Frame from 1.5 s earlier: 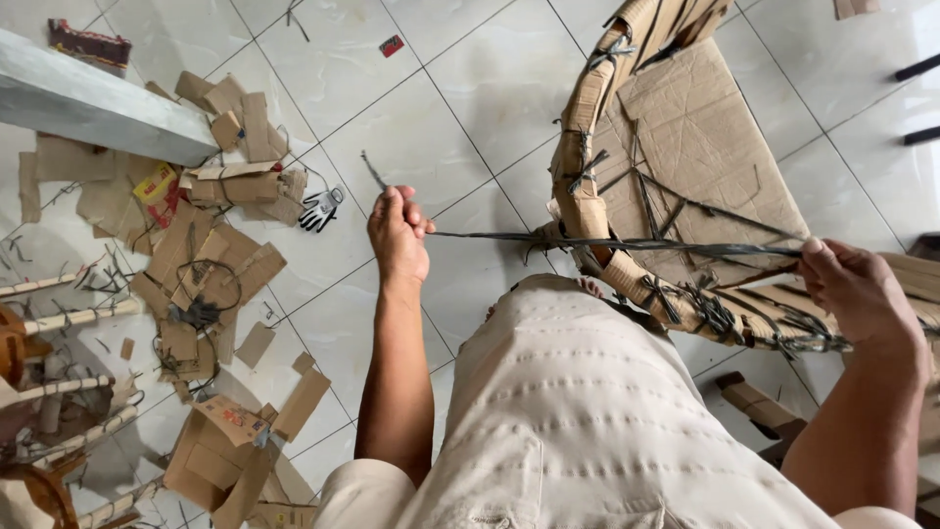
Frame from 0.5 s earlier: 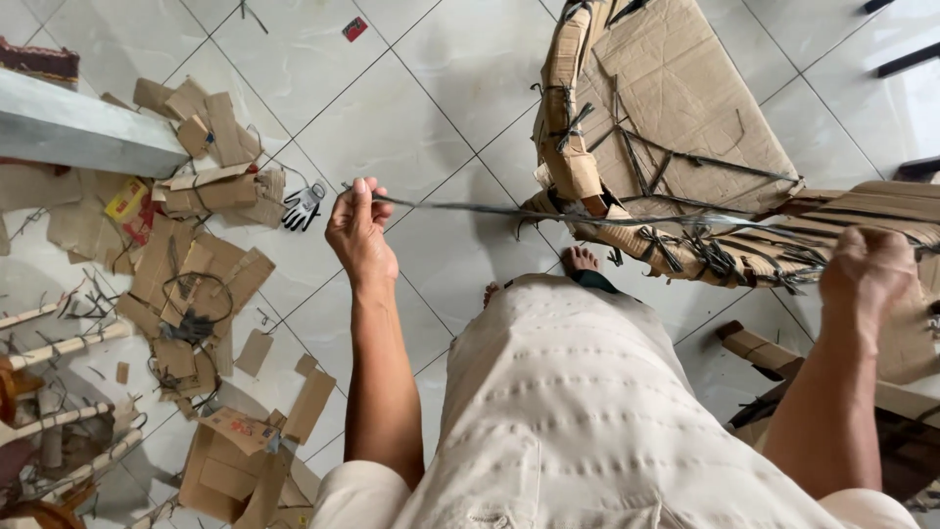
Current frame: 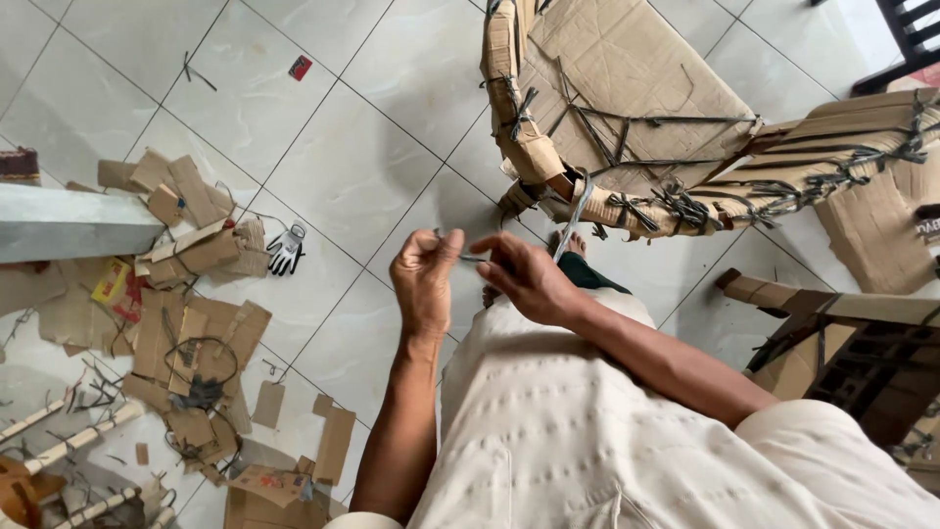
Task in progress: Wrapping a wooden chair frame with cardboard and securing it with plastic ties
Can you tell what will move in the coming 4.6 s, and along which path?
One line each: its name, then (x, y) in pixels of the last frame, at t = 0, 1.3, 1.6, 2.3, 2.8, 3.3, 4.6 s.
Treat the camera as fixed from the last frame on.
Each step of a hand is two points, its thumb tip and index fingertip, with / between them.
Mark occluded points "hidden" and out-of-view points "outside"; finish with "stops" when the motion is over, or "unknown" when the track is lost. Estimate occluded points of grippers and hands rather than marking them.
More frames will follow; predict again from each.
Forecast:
black plastic tie strip: (476, 259) (503, 116) (463, 54) outside outside outside outside
left hand: (454, 234)/(447, 256) (440, 76)/(443, 106) (389, 25)/(384, 77) outside outside outside outside
right hand: (483, 266)/(475, 247) (531, 122)/(537, 117) (489, 49)/(496, 55) outside outside outside outside

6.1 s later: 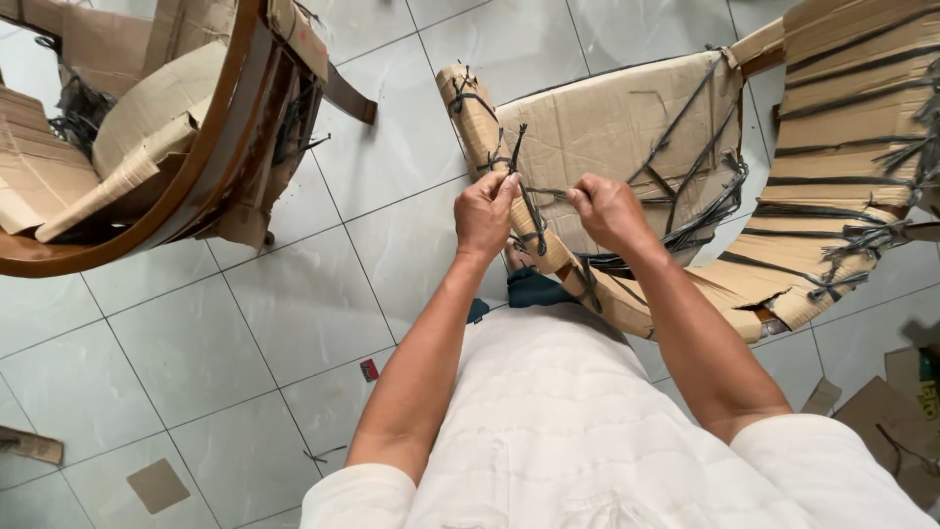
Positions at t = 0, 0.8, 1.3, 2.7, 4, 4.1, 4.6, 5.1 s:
black plastic tie strip: (540, 190) (524, 182) (525, 187) (506, 197) (528, 189) (527, 193) (509, 186) (507, 187)
left hand: (517, 174)/(520, 182) (523, 186)/(527, 197) (511, 182)/(510, 200) (512, 212)/(501, 201) (510, 182)/(518, 182) (520, 190)/(523, 179) (518, 196)/(518, 192) (505, 182)/(506, 186)
right hand: (571, 200)/(573, 205) (533, 176)/(526, 166) (544, 188)/(544, 184) (506, 200)/(506, 205) (555, 189)/(555, 192) (546, 191)/(547, 193) (516, 181)/(503, 180) (515, 191)/(513, 187)

